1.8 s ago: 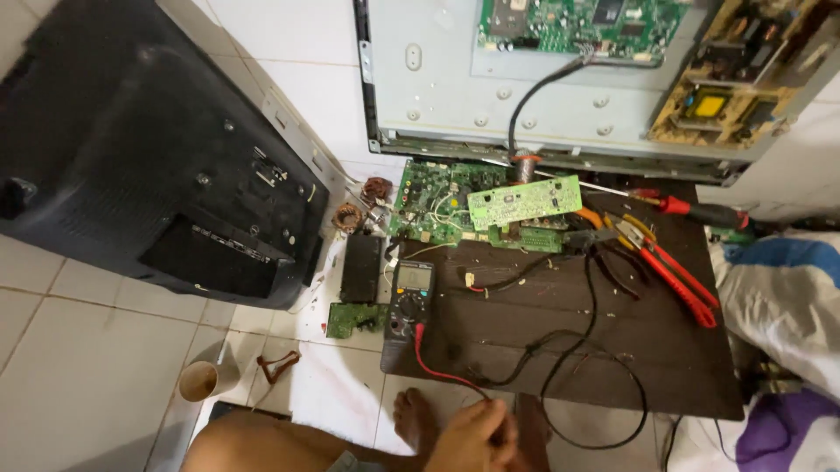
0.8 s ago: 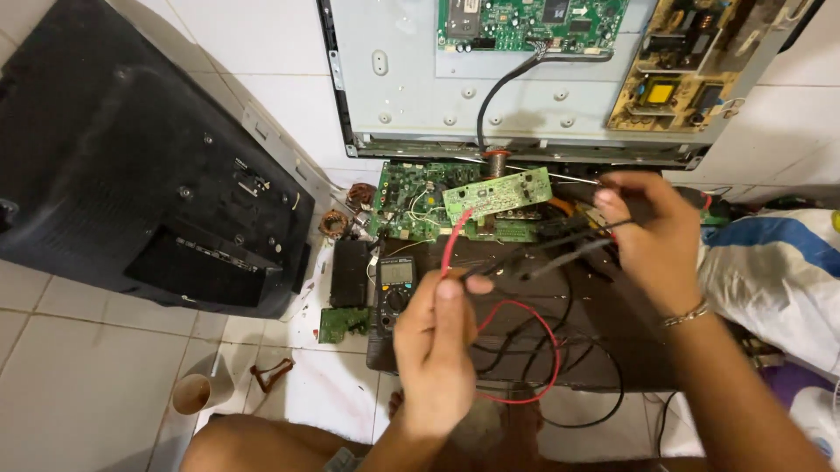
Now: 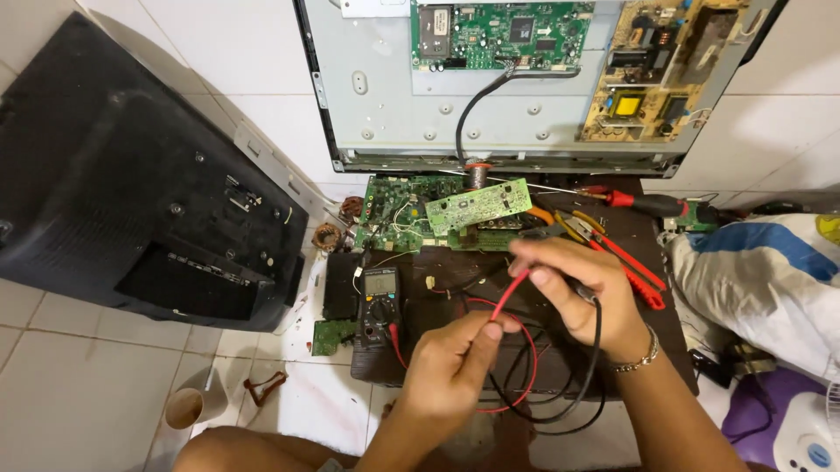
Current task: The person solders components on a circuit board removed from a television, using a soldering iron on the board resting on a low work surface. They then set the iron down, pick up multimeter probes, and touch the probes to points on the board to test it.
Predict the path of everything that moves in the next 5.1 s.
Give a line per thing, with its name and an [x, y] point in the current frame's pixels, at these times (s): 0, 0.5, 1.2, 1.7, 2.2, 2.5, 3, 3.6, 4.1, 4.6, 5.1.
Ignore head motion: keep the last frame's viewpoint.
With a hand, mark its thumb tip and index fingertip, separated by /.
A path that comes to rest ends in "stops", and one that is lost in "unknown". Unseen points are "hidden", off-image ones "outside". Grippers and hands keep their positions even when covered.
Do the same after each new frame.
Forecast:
red multimeter probe with lead: [508, 294] [547, 359] [519, 253] stops
black multimeter probe with lead: [575, 283] [606, 336] [612, 249] [611, 259] [606, 273] [603, 273] [604, 272] [603, 274] [602, 272] [610, 273] [586, 207]
left hand: [493, 332]/[512, 332] [545, 355]/[556, 333] [526, 247]/[521, 238] [532, 251]/[529, 244] stops
right hand: [533, 277]/[516, 255] [559, 339]/[557, 350] [658, 234]/[601, 226] [592, 245]/[581, 238] [566, 261]/[563, 258] [563, 259]/[558, 253] [563, 259]/[558, 254] [563, 261]/[558, 257] [561, 259]/[558, 256] [570, 250]/[570, 243] [541, 209]/[541, 204]

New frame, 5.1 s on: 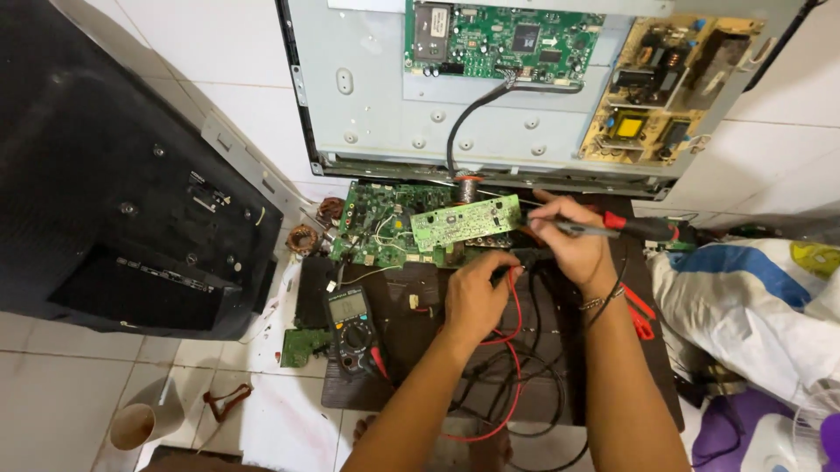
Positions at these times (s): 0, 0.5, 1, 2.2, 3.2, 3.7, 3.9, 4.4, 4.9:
red multimeter probe with lead: [509, 275] [509, 276] [511, 280] [512, 285] [509, 276] [485, 249] stops
black multimeter probe with lead: [577, 228] [557, 233] [558, 237] [562, 239] [558, 240] stops
left hand: [517, 271]/[517, 265] [517, 270]/[516, 264] [515, 271]/[513, 263] [512, 273]/[511, 264] [515, 268]/[514, 262] [489, 241]/[491, 235] stops
right hand: [531, 227]/[531, 222] [515, 233]/[513, 224] [519, 234]/[516, 226] [525, 233]/[523, 227] [515, 235]/[513, 226] stops

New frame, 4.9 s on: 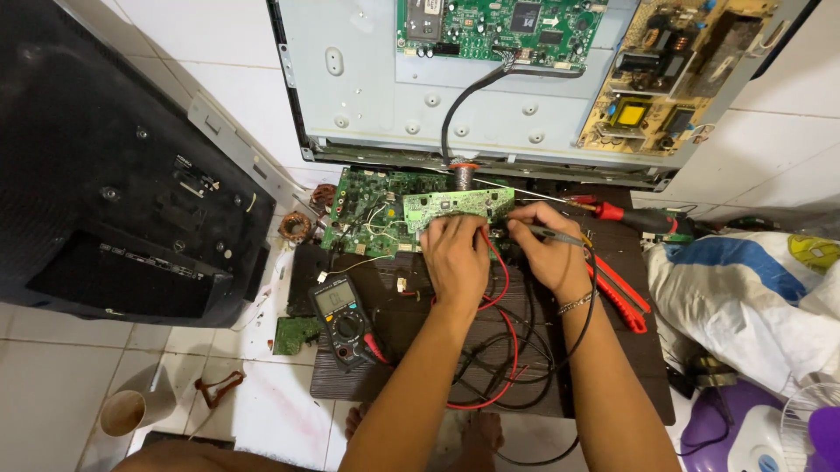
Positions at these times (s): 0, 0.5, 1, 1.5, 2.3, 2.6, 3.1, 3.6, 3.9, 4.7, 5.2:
black multimeter probe with lead: [549, 232] [550, 232] [553, 228] [547, 228] [549, 228] [552, 228] [559, 229] [558, 230] [558, 230] [566, 227] [569, 231]
right hand: [508, 226]/[506, 217] [509, 225]/[508, 217] [514, 219]/[513, 209] [511, 219]/[512, 204] [521, 216]/[519, 201] [523, 215]/[521, 200] [527, 213]/[523, 200] [527, 215]/[522, 202] [526, 214]/[522, 202] [533, 210]/[528, 200] [534, 213]/[528, 206]

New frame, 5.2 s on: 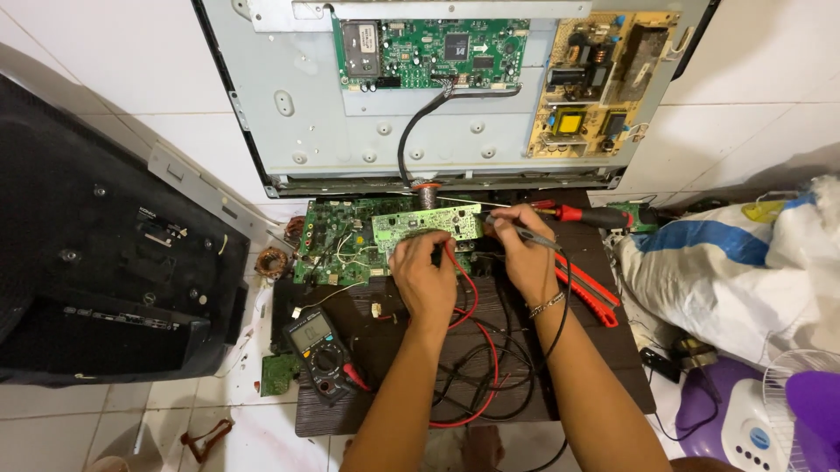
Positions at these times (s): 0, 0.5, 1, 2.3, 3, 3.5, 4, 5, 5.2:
right hand: [492, 221]/[486, 215] [492, 221]/[486, 218] [498, 220]/[492, 218] [496, 222]/[489, 221] [496, 224]/[489, 223] [494, 228]/[487, 226] [483, 232]/[476, 228] stops

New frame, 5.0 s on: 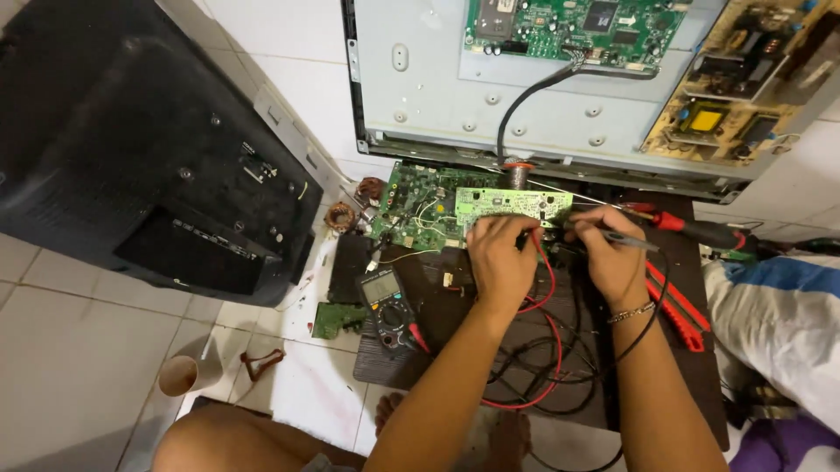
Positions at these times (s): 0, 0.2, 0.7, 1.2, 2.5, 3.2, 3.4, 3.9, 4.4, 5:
red multimeter probe with lead: [537, 241] [538, 240] [551, 235] [485, 110] [440, 48] [441, 83] [446, 126] [533, 215] [538, 227] [535, 231]
black multimeter probe with lead: [616, 236] [616, 235] [618, 235] [616, 229] [618, 224] [627, 214] [641, 217] [647, 226] [619, 232] [618, 234]
left hand: [540, 230]/[538, 227] [542, 228]/[539, 226] [558, 220]/[559, 216] [505, 87]/[501, 81] [458, 29]/[449, 23] [454, 66]/[447, 62] [463, 115]/[457, 110] [530, 211]/[535, 202] [530, 223]/[541, 214] [529, 224]/[537, 215]
right hand: [572, 227]/[566, 222] [575, 226]/[567, 220] [588, 218]/[586, 207] [598, 207]/[604, 193] [601, 205]/[603, 195] [613, 200]/[623, 183] [626, 204]/[630, 184] [623, 200]/[615, 192] [585, 218]/[583, 203] [583, 220]/[575, 212]

